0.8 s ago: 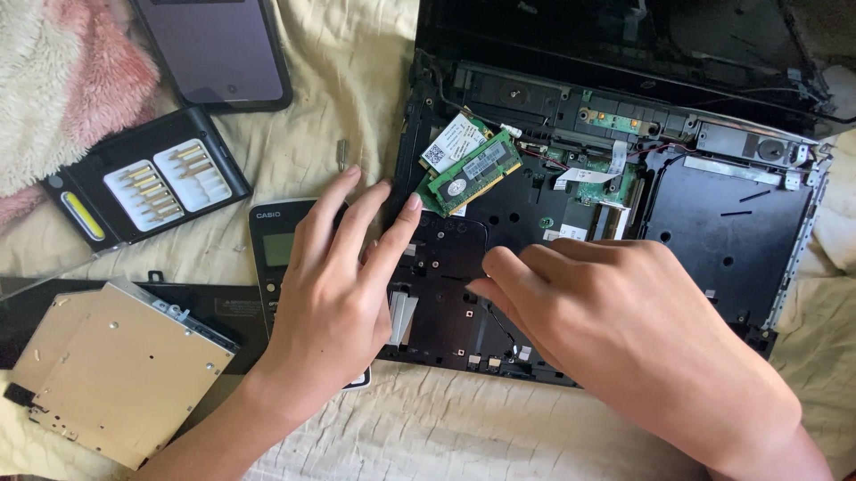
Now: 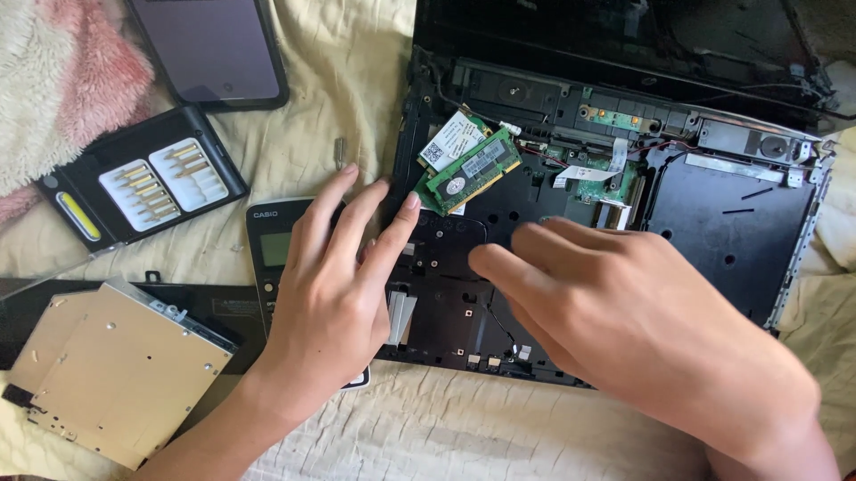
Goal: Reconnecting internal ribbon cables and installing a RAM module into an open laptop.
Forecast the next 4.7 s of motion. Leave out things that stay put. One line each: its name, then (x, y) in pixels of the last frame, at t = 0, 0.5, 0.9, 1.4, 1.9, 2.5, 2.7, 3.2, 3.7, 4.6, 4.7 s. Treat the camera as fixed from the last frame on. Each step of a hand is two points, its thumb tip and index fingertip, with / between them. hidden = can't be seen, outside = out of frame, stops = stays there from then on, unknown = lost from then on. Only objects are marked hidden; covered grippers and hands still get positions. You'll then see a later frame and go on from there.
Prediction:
left hand: (360, 252)/(413, 199) (368, 239)/(414, 200) (373, 238)/(420, 207) (427, 259)/(442, 230) (694, 269)/(707, 203) (638, 361)/(585, 303) (562, 298)/(542, 290) (516, 294)/(528, 294) (514, 295)/(526, 290) (503, 287)/(521, 292) (503, 289)/(525, 293)

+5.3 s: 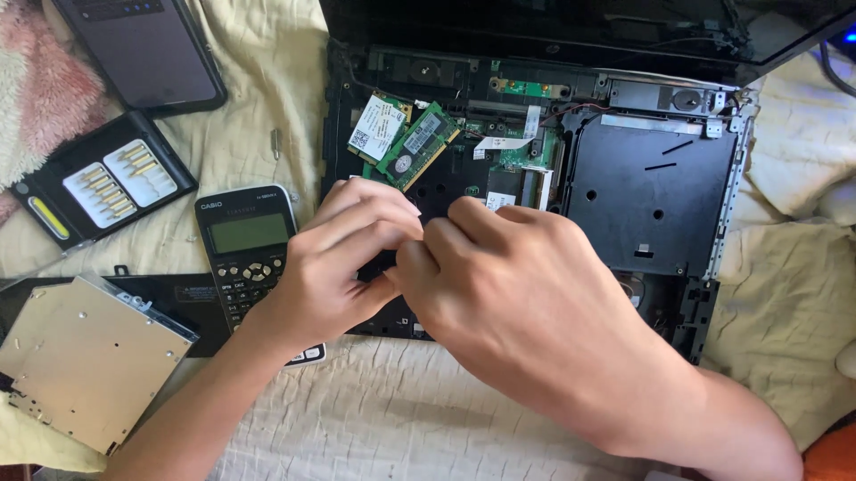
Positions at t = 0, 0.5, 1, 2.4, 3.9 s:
left hand: (421, 273)/(420, 244) (409, 237)/(432, 247) (406, 249)/(446, 198) (418, 271)/(407, 204) (410, 253)/(425, 208)
right hand: (447, 249)/(457, 285) (413, 259)/(435, 301) (444, 259)/(456, 299) (386, 265)/(435, 284) (435, 268)/(438, 292)

